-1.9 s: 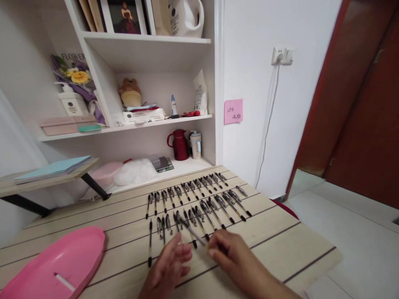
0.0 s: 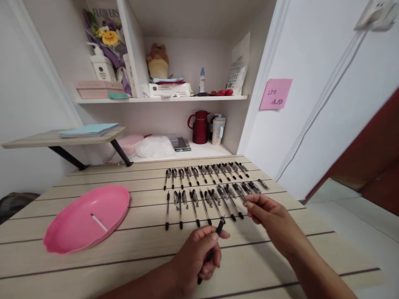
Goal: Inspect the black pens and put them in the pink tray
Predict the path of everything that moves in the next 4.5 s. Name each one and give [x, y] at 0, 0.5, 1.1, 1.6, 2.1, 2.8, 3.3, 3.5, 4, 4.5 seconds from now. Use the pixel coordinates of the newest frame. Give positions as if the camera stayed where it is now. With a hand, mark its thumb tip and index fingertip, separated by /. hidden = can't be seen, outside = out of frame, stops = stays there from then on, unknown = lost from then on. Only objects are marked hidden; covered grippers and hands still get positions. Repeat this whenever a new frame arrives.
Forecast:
left hand: [218, 234]/[226, 237] [217, 237]/[228, 241] [218, 239]/[229, 241] [218, 242]/[229, 249] [217, 240]/[228, 241] [217, 239]/[227, 241] [218, 240]/[226, 250] [217, 238]/[221, 249] [216, 236]/[224, 244] [212, 234]/[221, 242]
right hand: [247, 203]/[246, 200] [226, 218]/[226, 218] [226, 224]/[221, 222] [224, 226]/[226, 231] [226, 224]/[222, 221] [226, 221]/[222, 221] [224, 230]/[222, 224] [222, 229]/[220, 221] [222, 222]/[217, 223] [261, 183]/[265, 186]

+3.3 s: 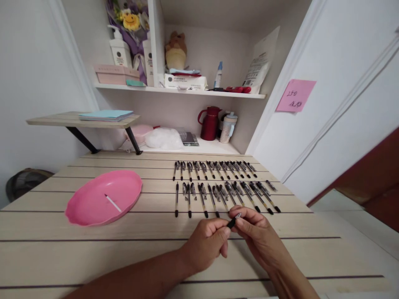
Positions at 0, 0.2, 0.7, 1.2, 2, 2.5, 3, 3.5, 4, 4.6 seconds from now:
black pen: [223, 233] [222, 238] [220, 236] [219, 233] [217, 221] [220, 219] [218, 219] [216, 208] [115, 188] [112, 202]
clear and black pen cap: [271, 185] [271, 185] [271, 185] [270, 182] [236, 183] [231, 194] [226, 203] [226, 200] [123, 180] [122, 189]
left hand: [230, 230]/[236, 240] [229, 227]/[232, 238] [229, 225]/[235, 234] [223, 224]/[231, 232] [220, 213]/[228, 221] [222, 215]/[230, 224] [222, 215]/[227, 225] [218, 211]/[223, 216] [119, 187]/[117, 193] [159, 183]/[161, 181]
right hand: [237, 221]/[235, 215] [236, 219]/[233, 212] [236, 213]/[230, 214] [269, 183]/[273, 187] [235, 181]/[231, 179] [230, 191]/[228, 191] [224, 202]/[224, 202] [242, 207]/[237, 201] unknown

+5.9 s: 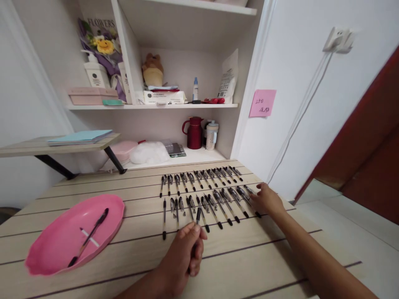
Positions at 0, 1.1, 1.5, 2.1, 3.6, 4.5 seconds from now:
black pen: [195, 237] [205, 246] [205, 246] [202, 243] [205, 241] [203, 244]
left hand: [198, 225]/[203, 237] [211, 242]/[215, 258] [210, 244]/[216, 260] [207, 245]/[211, 258] [210, 242]/[214, 258] [207, 236]/[212, 254]
right hand: [253, 193]/[258, 188] [220, 214]/[219, 211] [217, 221]/[214, 208] [216, 223]/[213, 219] [217, 222]/[212, 217] [214, 218]/[212, 220]

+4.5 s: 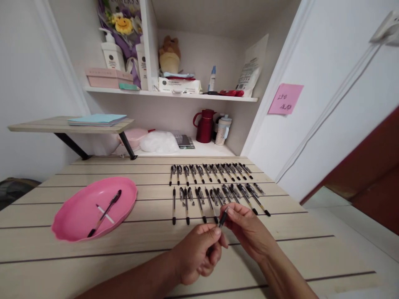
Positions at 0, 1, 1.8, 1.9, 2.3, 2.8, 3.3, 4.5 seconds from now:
black pen: [216, 233] [216, 232] [216, 229] [216, 230] [214, 218] [97, 191] [94, 210] [97, 214]
black pen: [258, 201] [258, 201] [258, 201] [258, 201] [258, 201] [258, 201] [258, 201] [206, 232]
clear and black pen cap: [258, 189] [244, 193] [225, 213] [225, 213] [223, 207] [110, 180] hidden [109, 197]
left hand: [220, 226]/[224, 243] [221, 229]/[225, 245] [221, 227]/[224, 242] [221, 227]/[223, 241] [216, 220]/[219, 227] [99, 194]/[99, 196] [109, 194]/[107, 195] [214, 220]/[216, 230]
right hand: [229, 210]/[225, 211] [244, 191]/[243, 189] [223, 211]/[223, 209] [223, 211]/[222, 209] [234, 210]/[228, 207] [274, 229]/[275, 229] unknown

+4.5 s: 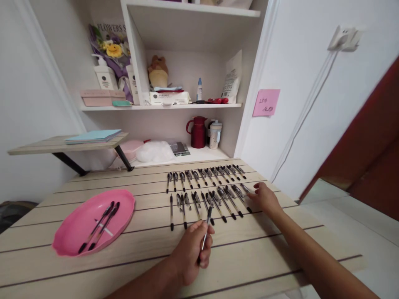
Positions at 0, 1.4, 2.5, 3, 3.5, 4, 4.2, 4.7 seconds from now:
black pen: [204, 236] [217, 239] [219, 241] [220, 238] [218, 236] [216, 236] [214, 235] [212, 234]
clear and black pen cap: hidden [240, 189] [240, 189] [240, 189] [240, 189] [240, 189] [242, 187] [245, 182]
left hand: [208, 221]/[211, 232] [218, 233]/[222, 246] [220, 238]/[224, 250] [219, 237]/[223, 249] [218, 236]/[222, 248] [217, 234]/[221, 246] [216, 232]/[220, 245] [213, 231]/[218, 242]
right hand: [251, 193]/[254, 187] [230, 213]/[229, 205] [233, 217]/[230, 219] [232, 218]/[226, 215] [230, 219]/[228, 216] [228, 219]/[226, 220] [238, 194]/[237, 196] [243, 185]/[245, 186]

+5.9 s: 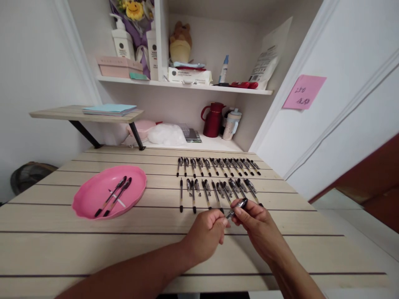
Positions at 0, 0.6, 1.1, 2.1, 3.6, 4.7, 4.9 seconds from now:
black pen: [227, 218] [167, 177] [115, 190] [119, 193] stops
black pen: [254, 194] [254, 194] [254, 194] [217, 211] [225, 227] stops
clear and black pen cap: [239, 207] [180, 169] [123, 184] [130, 179] stops
left hand: [225, 221]/[228, 231] [166, 185]/[171, 183] [116, 191]/[112, 190] [222, 199]/[224, 203] [232, 226]/[234, 240] stops
right hand: [235, 208]/[232, 206] [250, 239]/[250, 243] unknown

